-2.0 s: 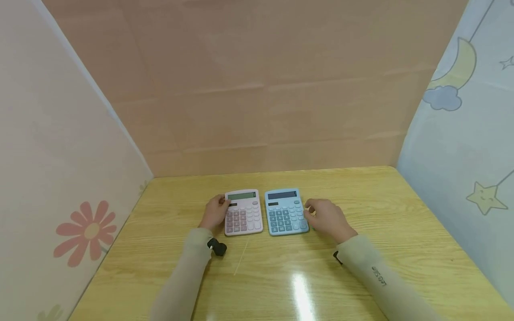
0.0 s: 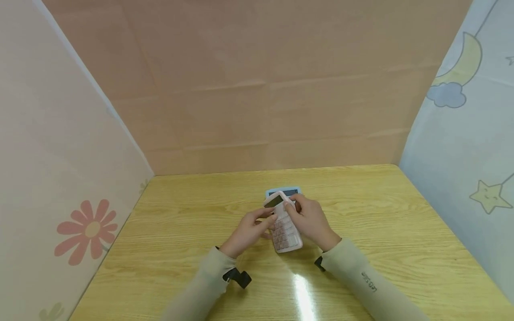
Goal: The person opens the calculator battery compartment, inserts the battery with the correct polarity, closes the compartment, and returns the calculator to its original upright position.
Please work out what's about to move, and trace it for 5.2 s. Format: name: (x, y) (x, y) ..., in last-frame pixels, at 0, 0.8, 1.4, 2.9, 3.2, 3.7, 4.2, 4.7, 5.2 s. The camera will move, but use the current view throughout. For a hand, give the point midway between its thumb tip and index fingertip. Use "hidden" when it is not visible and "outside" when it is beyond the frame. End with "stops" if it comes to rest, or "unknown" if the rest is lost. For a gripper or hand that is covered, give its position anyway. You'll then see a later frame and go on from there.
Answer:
pink calculator: (284, 223) (274, 230) (276, 236) stops
pink battery cover: hidden (271, 214) (270, 221) (288, 211) (303, 211) (325, 211) hidden hidden hidden
left hand: (279, 213) (267, 219) (262, 224) stops
right hand: (289, 205) (276, 220) (276, 229) (296, 213) (318, 209) (332, 214) (322, 217) (317, 221) (318, 224)

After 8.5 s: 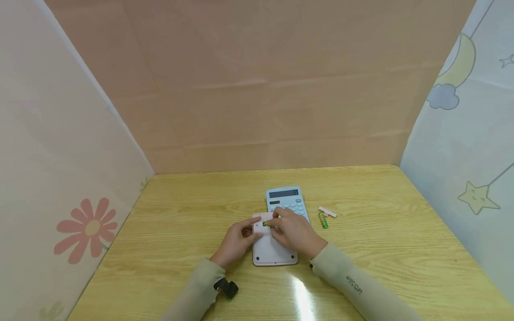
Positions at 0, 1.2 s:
right hand: (272, 230) (329, 215)

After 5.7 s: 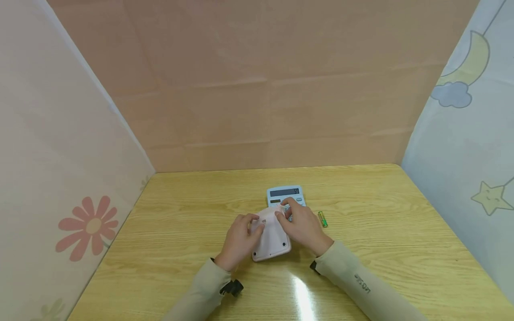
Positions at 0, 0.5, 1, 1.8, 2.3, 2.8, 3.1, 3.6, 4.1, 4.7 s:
pink calculator: (271, 234) (258, 226) (252, 224) (246, 218) (246, 217) (243, 212) stops
blue calculator: (288, 204) (288, 204) (288, 204) (288, 204) (288, 204) (288, 209) (287, 209) (287, 209) (284, 208) (280, 215)
left hand: (265, 224) (258, 213) (247, 210) (241, 220) (244, 230) (242, 223) (240, 220) (252, 219) (275, 232) (273, 216)
right hand: (282, 211) (266, 216) (259, 232) (262, 237) (270, 230) (299, 211) (300, 212) (300, 213) (299, 210) (293, 208)

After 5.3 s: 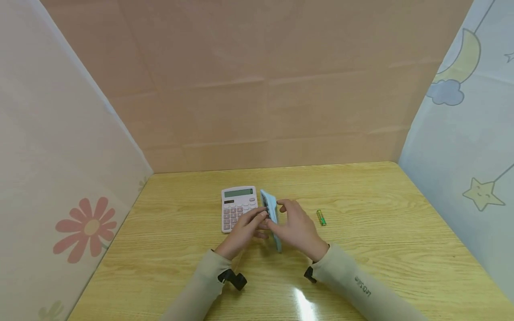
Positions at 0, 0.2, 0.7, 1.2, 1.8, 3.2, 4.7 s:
blue calculator: (271, 219) (271, 220) (272, 230) (278, 237) (281, 239) stops
blue battery cover: hidden hidden (272, 215) (276, 222) (278, 224) (290, 211) (294, 207)
left hand: (271, 212) (269, 212) (269, 221) (266, 226) (268, 228) stops
right hand: (275, 213) (271, 216) (274, 224) (282, 229) (285, 233) (299, 212) (324, 214)

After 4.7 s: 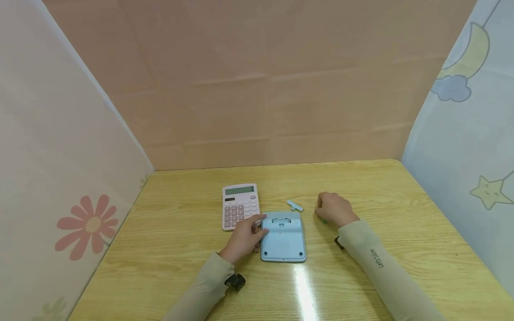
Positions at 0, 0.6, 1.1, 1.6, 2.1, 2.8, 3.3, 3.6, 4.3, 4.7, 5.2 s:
green and yellow battery: (324, 218) hidden hidden hidden hidden (279, 222) stops
blue battery cover: (295, 205) hidden hidden hidden hidden hidden (294, 203) (294, 204) (295, 204) (296, 204) (286, 216)
right hand: (325, 212) (292, 207) (278, 221) (277, 222) (278, 223) (279, 223) (295, 205) (299, 207) (301, 208) (302, 209) (292, 219)

